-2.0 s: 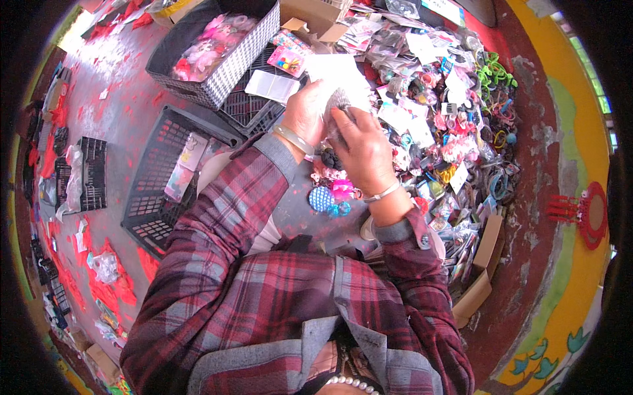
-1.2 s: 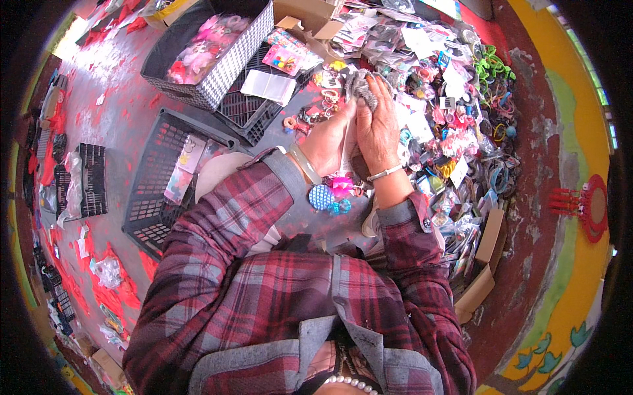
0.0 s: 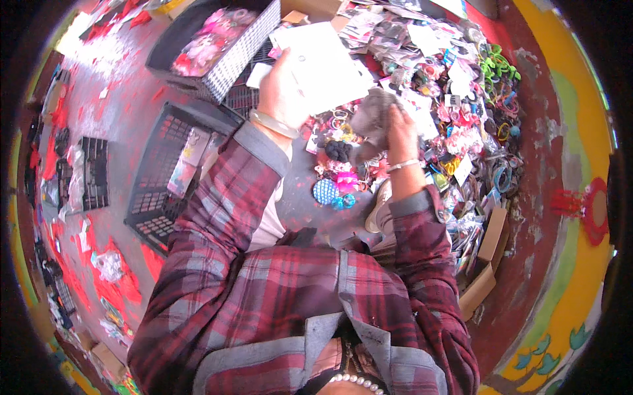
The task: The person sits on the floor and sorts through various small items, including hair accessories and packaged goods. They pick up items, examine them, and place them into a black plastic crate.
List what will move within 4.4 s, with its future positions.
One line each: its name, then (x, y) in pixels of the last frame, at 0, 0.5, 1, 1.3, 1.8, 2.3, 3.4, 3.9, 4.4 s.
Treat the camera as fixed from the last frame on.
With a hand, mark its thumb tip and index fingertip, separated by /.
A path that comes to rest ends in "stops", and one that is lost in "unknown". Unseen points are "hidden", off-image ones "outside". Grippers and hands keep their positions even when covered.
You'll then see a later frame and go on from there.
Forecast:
gray wiping cloth: (372, 118) (378, 170) (374, 172) (368, 176) (366, 177) (369, 178) (327, 233) hidden hidden
hair clip packet with orange card: (319, 67) (138, 168) (185, 175) (187, 187) (205, 190) (204, 187) (191, 171) stops
left hand: (289, 48)/(315, 43) (142, 157)/(143, 152) (200, 186)/(200, 178) (214, 194)/(204, 184) (209, 210)/(207, 212) (212, 207)/(210, 209) (190, 168)/(189, 165) (348, 140)/(358, 133) (339, 58)/(339, 54)
right hand: (391, 107)/(386, 105) (395, 158)/(392, 155) (385, 158)/(383, 158) (377, 160)/(376, 162) (373, 163)/(372, 166) (374, 168)/(374, 171) (333, 232)/(325, 222) (321, 250)/(311, 244) (328, 229)/(317, 223)

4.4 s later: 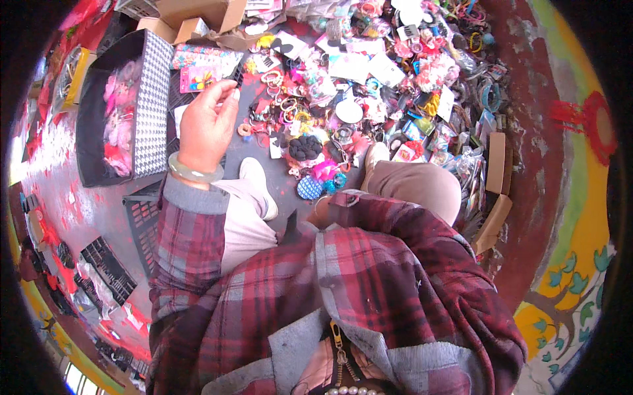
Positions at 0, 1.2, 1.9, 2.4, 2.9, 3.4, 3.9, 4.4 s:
gray wiping cloth: hidden (368, 99) (361, 87) (382, 96) (380, 84) (373, 53) (277, 81) (353, 38)
white packet of pink and blue clips: (348, 66) (348, 66) (346, 58) (349, 75) (271, 94) (286, 78) (299, 54) (311, 79)
left hand: (235, 95)/(234, 85) (279, 100)/(286, 98) (268, 110)/(274, 100) (297, 109)/(294, 105) (230, 74)/(272, 57) (274, 77)/(294, 61) (248, 71)/(296, 50) (285, 73)/(317, 63)
right hand: (326, 228)/(314, 224) (367, 81)/(370, 83) (358, 68)/(360, 70) (376, 73)/(374, 73) (326, 122)/(303, 105) (428, 25)/(395, 16) (286, 114)/(262, 81) (363, 29)/(363, 20)

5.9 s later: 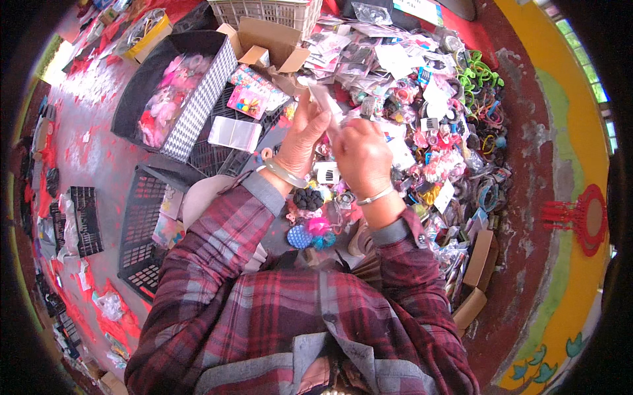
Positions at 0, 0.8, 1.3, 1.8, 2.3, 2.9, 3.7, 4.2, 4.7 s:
gray wiping cloth: hidden (307, 120) (353, 110) (297, 123) (364, 118) (346, 179) (343, 211) (344, 213) (334, 200)
white packet of pink and blue clips: (324, 109) (328, 116) (326, 146) (318, 115) (274, 108) (123, 239) (165, 244) stops
left hand: (326, 113)/(323, 89) (284, 104)/(317, 106) (316, 119)/(335, 116) (288, 107)/(311, 107) (231, 84)/(254, 73) (126, 233)/(128, 231) (187, 251)/(190, 251) (200, 252)/(195, 258) (199, 262)/(194, 266)
right hand: (342, 137)/(347, 139) (305, 156)/(299, 129) (355, 110)/(356, 100) (309, 154)/(300, 129) (366, 133)/(367, 124) (350, 174)/(349, 164) (342, 203)/(342, 195) (338, 203)/(340, 196) (327, 190)/(331, 184)

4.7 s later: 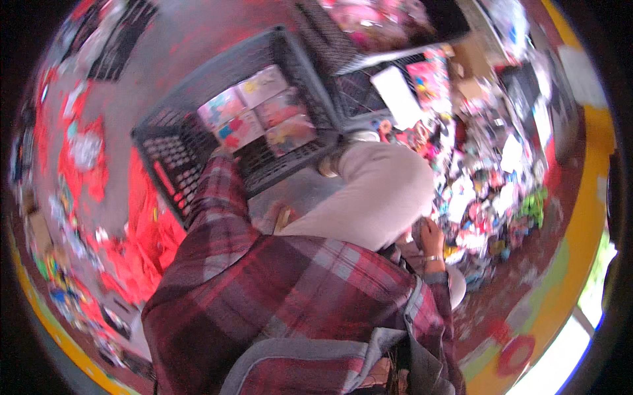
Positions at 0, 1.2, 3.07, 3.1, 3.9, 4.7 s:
gray wiping cloth: (418, 231) (435, 234) (442, 213) (442, 213) (430, 229) (403, 224)
clear packet of gold, blue and pink clips: hidden hidden hidden hidden (434, 210) (417, 174)
left hand: (239, 155)/(227, 152) (494, 231)/(489, 232) (481, 232)/(477, 231) (479, 231)/(476, 230) (451, 192)/(447, 188) (417, 152)/(417, 149)
right hand: (423, 223)/(425, 218) (446, 230)/(447, 231) (453, 216)/(454, 212) (454, 219)/(454, 216) (444, 221)/(439, 219) (418, 221)/(415, 223)

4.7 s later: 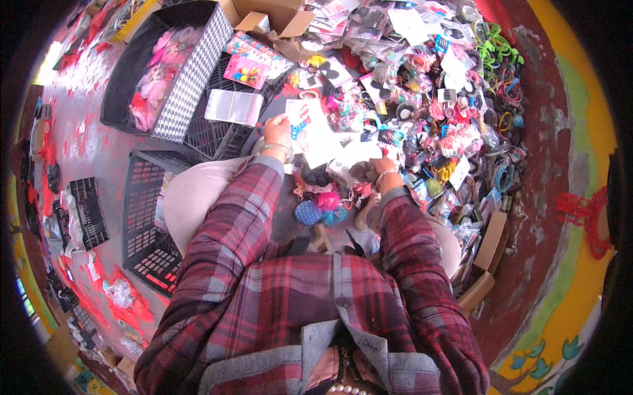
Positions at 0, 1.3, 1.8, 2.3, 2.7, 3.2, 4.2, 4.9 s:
gray wiping cloth: (363, 173) (348, 86) (386, 69) (364, 89) (378, 74) (312, 110) hidden (390, 92)
clear packet of gold, blue and pink clips: (311, 130) (336, 146) (345, 124) (343, 140) (347, 127) (308, 75) (323, 75) (324, 107)
white packet of red and blue bows: (356, 158) (338, 217) stops
left hand: (287, 118)/(288, 115) (320, 93)/(356, 92) (329, 93)/(350, 85) (339, 119)/(358, 106) (327, 88)/(357, 85) (270, 68)/(306, 61) (264, 67)/(287, 63) (299, 76)/(325, 76)
right hand: (371, 157)/(375, 160) (347, 129)/(349, 97) (390, 99)/(402, 72) (381, 94)/(381, 78) (393, 90)/(401, 67) (308, 148)/(299, 123) (354, 113)/(350, 102) (390, 105)/(398, 72)

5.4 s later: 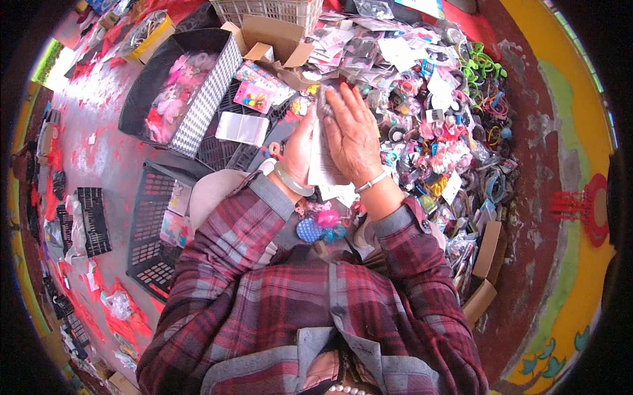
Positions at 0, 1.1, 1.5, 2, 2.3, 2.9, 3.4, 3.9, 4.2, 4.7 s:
gray wiping cloth: (327, 101) (380, 106) (323, 105) (301, 131) (331, 103) (361, 103) (304, 139) (325, 194) (338, 192) (344, 193)
clear packet of gold, blue and pink clips: (324, 146) (326, 129) (314, 145) (307, 102) (308, 126) (326, 129) (300, 105) (241, 101) (147, 175) hidden
left hand: (308, 108)/(339, 100) (309, 105)/(332, 105) (293, 98)/(329, 96) (290, 94)/(312, 91) (299, 104)/(327, 98) (312, 108)/(334, 107) (277, 90)/(304, 86) (215, 96)/(228, 83) (132, 175)/(135, 163) (192, 243)/(192, 237)
right hand: (329, 120)/(333, 94) (388, 103)/(399, 87) (317, 134)/(318, 108) (299, 168)/(291, 139) (328, 131)/(329, 104) (374, 104)/(377, 84) (303, 166)/(294, 147) (333, 189)/(329, 172) (345, 179)/(342, 168) (344, 179)/(344, 170)

